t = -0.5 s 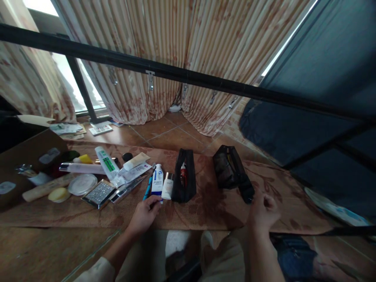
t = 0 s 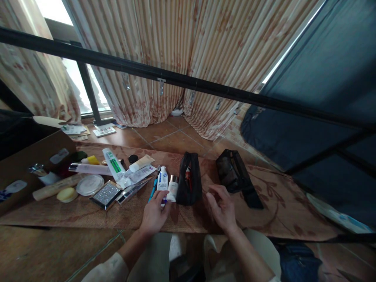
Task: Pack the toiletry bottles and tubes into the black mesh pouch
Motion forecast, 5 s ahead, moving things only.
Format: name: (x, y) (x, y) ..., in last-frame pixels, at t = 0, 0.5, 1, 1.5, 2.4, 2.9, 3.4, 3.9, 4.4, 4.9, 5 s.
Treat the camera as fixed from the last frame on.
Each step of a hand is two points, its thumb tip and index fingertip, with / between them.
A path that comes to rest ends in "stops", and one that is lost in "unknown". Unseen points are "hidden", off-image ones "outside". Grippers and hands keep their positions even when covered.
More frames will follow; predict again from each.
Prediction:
white bottle with silver cap: (173, 189) (174, 181) (175, 173) (189, 166) (182, 174) (185, 177) hidden hidden hidden hidden hidden
blue toothbrush: (154, 186) (154, 186) (154, 186) (154, 186) (154, 186) (154, 186) (154, 186) (156, 185) (150, 180) stops
left hand: (169, 201)/(170, 194) (175, 192)/(173, 177) (178, 177)/(172, 168) (195, 175)/(185, 159) (186, 181)/(180, 166) (188, 183)/(189, 169) (163, 190)/(161, 180) (155, 194)/(155, 188) (154, 189)/(151, 191) (153, 188)/(153, 193) (153, 188)/(153, 194)
right hand: (210, 195)/(208, 189) (197, 181)/(200, 168) (199, 181)/(199, 168) (198, 182)/(200, 167) (204, 183)/(202, 168) (204, 183)/(201, 170) (200, 180)/(201, 170) (199, 182)/(200, 172) stops

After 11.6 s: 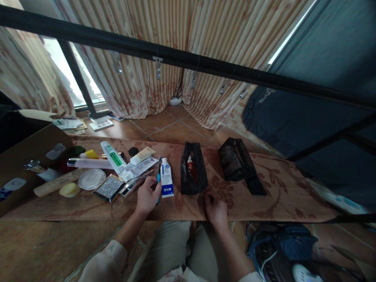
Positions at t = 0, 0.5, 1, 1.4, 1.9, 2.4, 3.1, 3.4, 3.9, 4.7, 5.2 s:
blue toothbrush: (159, 179) (159, 179) (159, 179) (160, 179) (160, 180) (159, 179) (159, 179) (159, 179) (157, 181) (189, 164) (196, 164)
left hand: (161, 183)/(158, 184) (161, 183)/(158, 183) (162, 183)/(158, 183) (162, 183)/(158, 183) (162, 183)/(158, 180) (162, 183)/(158, 179) (162, 183)/(158, 179) (161, 183)/(158, 180) (161, 181)/(159, 177) (197, 167)/(190, 160) (203, 168)/(199, 162)

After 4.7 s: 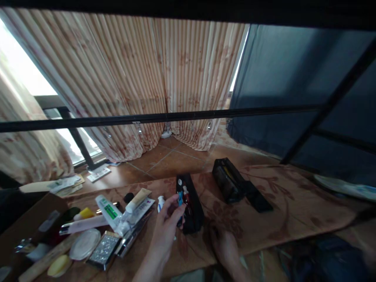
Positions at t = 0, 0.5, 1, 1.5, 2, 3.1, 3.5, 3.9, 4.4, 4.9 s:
blue toothbrush: (180, 201) (189, 198) (183, 203) stops
white and blue toothpaste tube: (162, 205) (162, 205) (162, 205) (163, 215) (160, 217) (163, 215) stops
shiny silver tube: (131, 237) (131, 237) (131, 237) (131, 237) (131, 237) (142, 234) (143, 229) (155, 228) stops
left hand: (185, 204)/(181, 196) (195, 201)/(192, 195) (178, 219)/(178, 214) (171, 227)/(163, 217) (166, 233)/(160, 220) (140, 241)/(146, 244) (138, 242)/(146, 236) (152, 227)/(161, 228) (156, 228)/(162, 230) (152, 227)/(159, 227)

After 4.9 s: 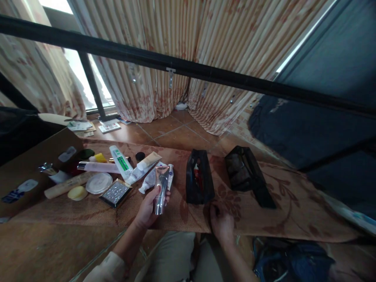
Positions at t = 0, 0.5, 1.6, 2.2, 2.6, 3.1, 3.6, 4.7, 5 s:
shiny silver tube: (161, 190) (160, 186) (165, 188) (164, 188) (163, 187) (165, 188) (176, 194) (166, 180) (158, 177)
left hand: (160, 188)/(166, 189) (164, 189)/(167, 187) (172, 193)/(170, 191) (166, 187)/(170, 189) (166, 185)/(170, 187) (165, 187)/(169, 189) (177, 202)/(179, 196) (168, 190)/(167, 185) (156, 186)/(154, 182)

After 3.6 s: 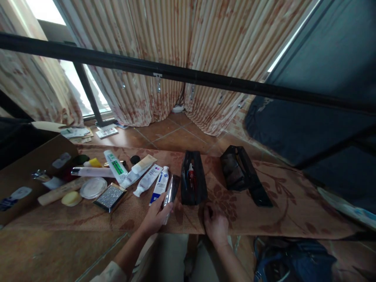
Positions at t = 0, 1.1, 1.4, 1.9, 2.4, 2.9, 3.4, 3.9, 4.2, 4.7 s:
shiny silver tube: (170, 196) (160, 182) (153, 179) (149, 177) (169, 191) (157, 184) (163, 188) (167, 189) (163, 192) (153, 187)
white tube with small print: (149, 179) (149, 179) (149, 179) (153, 174) (172, 181) (161, 175) (173, 184) (174, 189) (171, 192) (162, 186)
left hand: (171, 204)/(173, 197) (161, 192)/(161, 187) (151, 189)/(149, 185) (150, 189)/(146, 186) (173, 192)/(173, 197) (162, 188)/(159, 191) (163, 188)/(168, 187) (169, 187)/(173, 188) (166, 188)/(172, 187) (155, 185)/(160, 184)

